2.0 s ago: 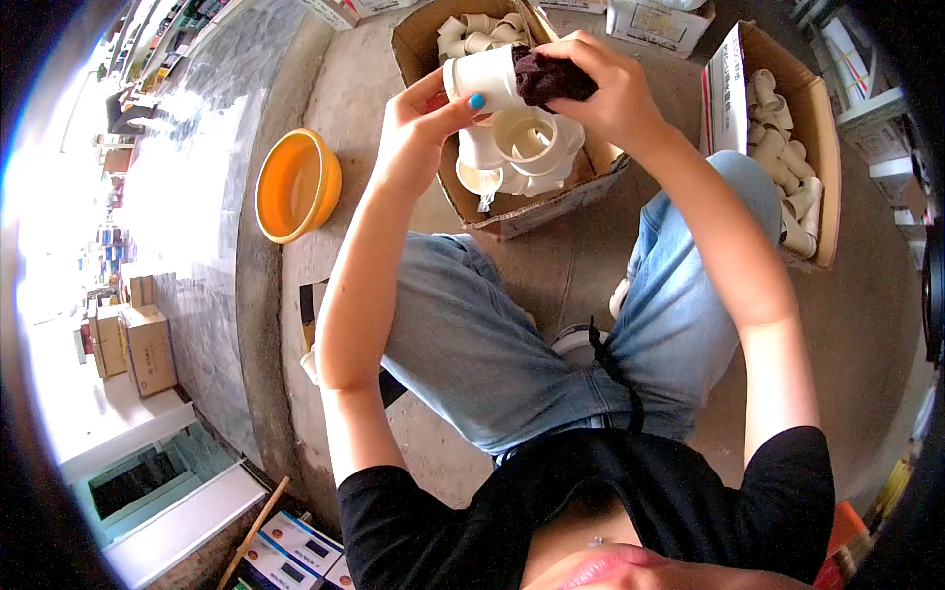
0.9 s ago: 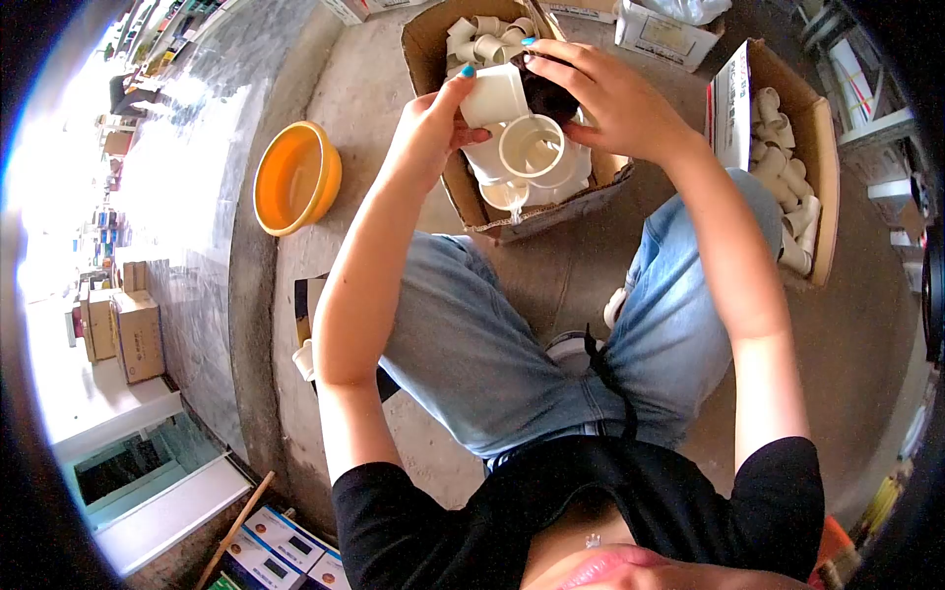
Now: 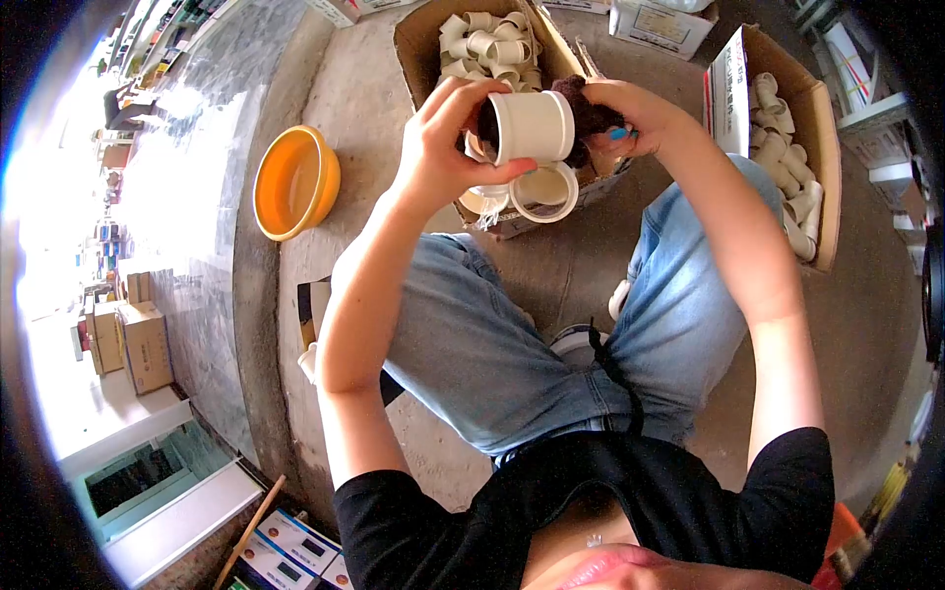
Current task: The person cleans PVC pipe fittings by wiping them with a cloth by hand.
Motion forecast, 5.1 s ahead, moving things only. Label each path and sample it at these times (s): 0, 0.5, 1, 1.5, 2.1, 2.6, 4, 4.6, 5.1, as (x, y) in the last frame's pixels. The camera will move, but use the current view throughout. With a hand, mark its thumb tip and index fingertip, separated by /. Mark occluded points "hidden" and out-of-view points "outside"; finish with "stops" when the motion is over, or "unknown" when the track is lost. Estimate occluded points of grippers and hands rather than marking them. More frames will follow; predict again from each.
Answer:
tied bunch of white PVC pipe fittings: (523, 159) (506, 131) (503, 135) (507, 135) (497, 120) (516, 142) (514, 120) (517, 122) (481, 104)
dark brown cloth: (588, 115) (545, 78) (538, 92) (553, 113) (518, 55) (536, 82) (550, 66) (566, 82) (575, 46)
left hand: (525, 152)/(504, 87) (438, 54)/(464, 75) (442, 60)/(465, 76) (489, 87)/(465, 54) (426, 48)/(454, 58) (455, 60)/(491, 80) (477, 62)/(460, 61) (521, 91)/(457, 45) (458, 64)/(402, 39)
right hand: (564, 93)/(573, 119) (546, 106)/(528, 38) (537, 111)/(522, 60) (532, 91)/(517, 96) (544, 76)/(525, 18) (536, 105)/(531, 53) (543, 85)/(525, 25) (548, 62)/(538, 69) (589, 67)/(606, 43)

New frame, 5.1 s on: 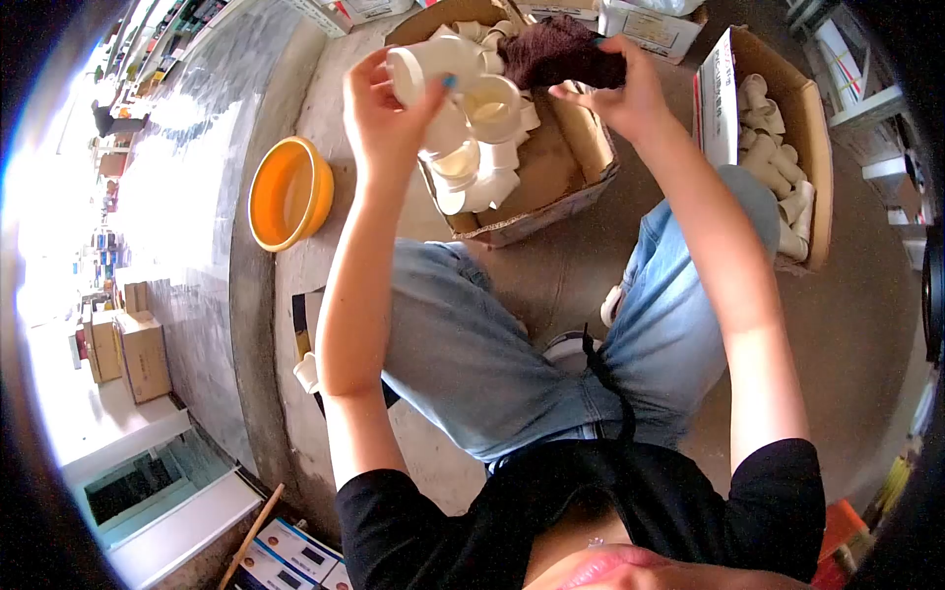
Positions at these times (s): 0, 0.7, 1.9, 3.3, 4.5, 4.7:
tied bunch of white PVC pipe fittings: (465, 118) (484, 135) (498, 183) (534, 134) (512, 142) (510, 144)
dark brown cloth: (558, 56) (564, 85) (497, 121) (468, 131) (456, 136) (460, 146)
left hand: (442, 79)/(388, 56) (490, 129)/(460, 69) (497, 108)/(479, 85) (444, 133)/(468, 83) (470, 122)/(457, 99) (481, 128)/(464, 113)
right hand: (573, 77)/(589, 52) (593, 53)/(556, 50) (525, 97)/(509, 81) (524, 138)/(510, 78) (510, 147)/(493, 102) (509, 157)/(490, 101)

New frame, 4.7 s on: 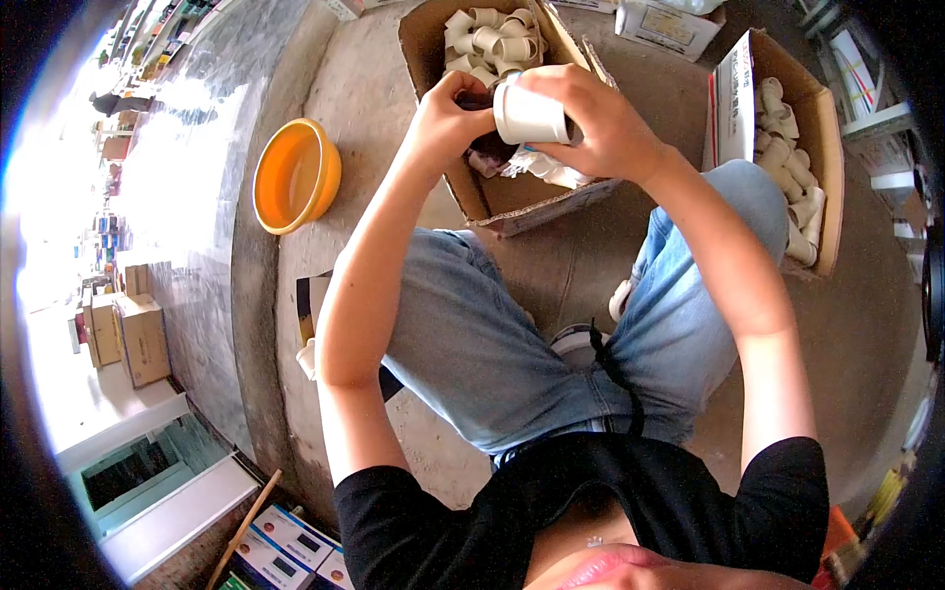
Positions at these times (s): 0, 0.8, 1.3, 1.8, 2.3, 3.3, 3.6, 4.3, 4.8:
tied bunch of white PVC pipe fittings: (539, 130) (555, 133) (550, 138) (548, 124) (536, 114) (535, 152) (564, 150) (527, 142) (521, 146)
dark brown cloth: (483, 130) (498, 128) (494, 107) (486, 111) (479, 112) (511, 73) (535, 77) (494, 80) (494, 68)
left hand: (507, 113)/(488, 97) (488, 145)/(501, 106) (495, 122)/(510, 102) (477, 122)/(501, 92) (485, 106)/(474, 85) (536, 137)/(469, 27) (547, 158)/(562, 77) (471, 53)/(511, 60) (510, 97)/(495, 64)
right hand: (535, 144)/(522, 84) (552, 147)/(536, 57) (558, 105)/(523, 68) (559, 108)/(546, 66) (562, 122)/(540, 46) (542, 123)/(553, 60) (566, 64)/(554, 57) (547, 144)/(512, 85) (556, 130)/(540, 85)

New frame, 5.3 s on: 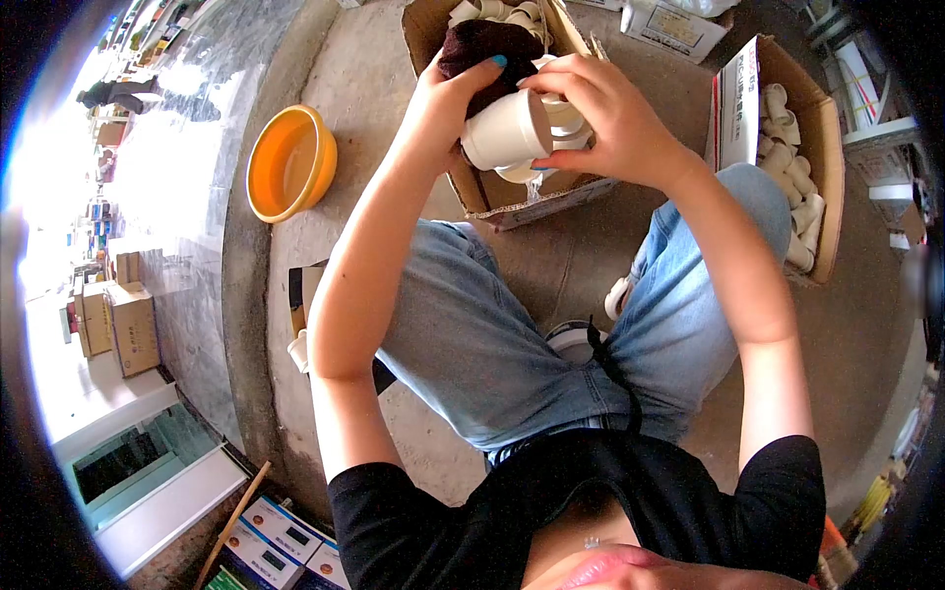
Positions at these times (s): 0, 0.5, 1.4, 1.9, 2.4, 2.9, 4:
tied bunch of white PVC pipe fittings: (524, 133) (515, 144) (544, 133) (567, 97) (572, 97) (572, 92) (555, 102)
dark brown cloth: (487, 59) (424, 58) (475, 55) (480, 64) (483, 76) (461, 101) (509, 124)
left hand: (497, 63)/(499, 51) (393, 46)/outside (419, 46)/(452, 33) (470, 105)/(457, 54) (450, 64)/(459, 37) (411, 46)/(445, 42) (498, 77)/(501, 71)
right hand: (542, 156)/(531, 84) (552, 145)/(538, 78) (560, 122)/(543, 53) (596, 75)/(585, 14) (593, 68)/(584, 21) (582, 58)/(601, 28) (560, 82)/(572, 48)

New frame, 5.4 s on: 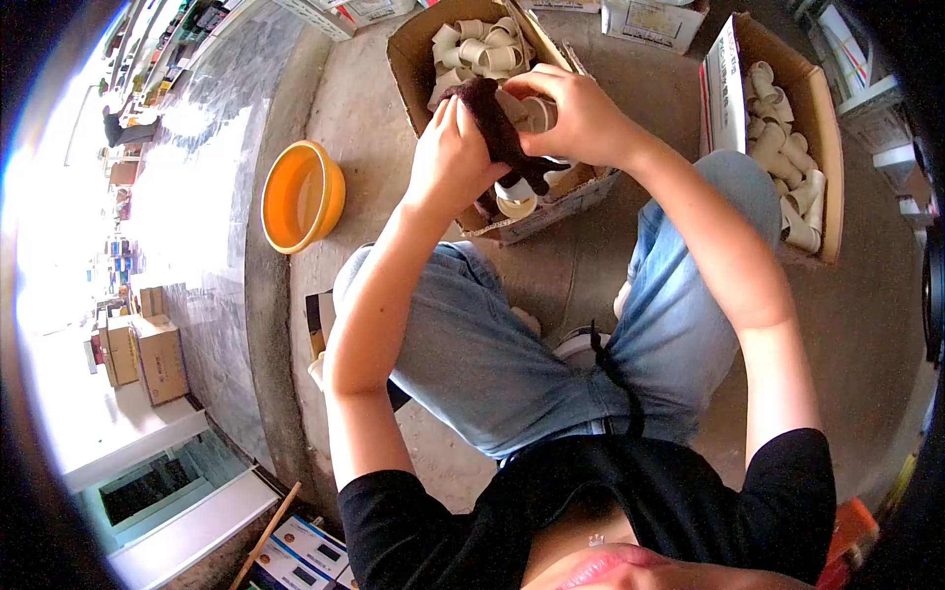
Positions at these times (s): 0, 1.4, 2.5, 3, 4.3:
tied bunch of white PVC pipe fittings: (526, 155) (521, 161) (479, 161) (485, 168) (551, 175)
dark brown cloth: (496, 130) (477, 145) (455, 107) (468, 102) (522, 129)
left hand: (511, 156)/(485, 95) (448, 90)/(479, 84) (433, 79)/(469, 69) (435, 68)/(471, 70) (540, 160)/(518, 57)
right hand: (521, 135)/(509, 86) (509, 131)/(480, 106) (473, 135)/(467, 111) (473, 138)/(478, 120) (506, 73)/(491, 93)

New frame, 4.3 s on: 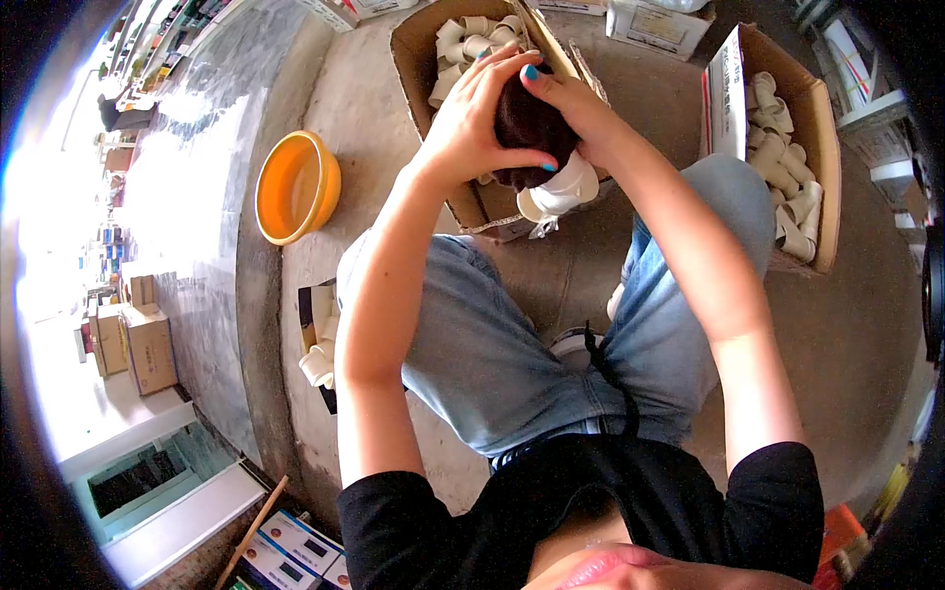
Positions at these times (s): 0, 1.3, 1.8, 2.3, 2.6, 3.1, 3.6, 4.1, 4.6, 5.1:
tied bunch of white PVC pipe fittings: (558, 174) (558, 164) (558, 171) (528, 194) (533, 191) (551, 178) (545, 171) (518, 153) (542, 151) (561, 175)
dark brown cloth: (532, 127) (532, 112) (517, 124) (477, 129) (478, 135) (514, 107) (486, 117) (460, 144) (477, 140) (532, 185)
left hand: (548, 159)/(533, 54) (528, 83)/(513, 43) (520, 89)/(503, 52) (482, 37)/(487, 80) (462, 39)/(473, 49) (544, 113)/(500, 56) (442, 59)/(471, 58) (451, 68)/(480, 78) (465, 85)/(481, 55) (532, 152)/(513, 82)
right hand: (519, 69)/(501, 89) (560, 31)/(520, 56) (529, 58)/(495, 97) (496, 117)/(488, 129) (503, 116)/(498, 127) (528, 78)/(503, 89) (574, 30)/(588, 46) (515, 131)/(491, 58) (522, 126)/(511, 62) (502, 132)/(531, 100)

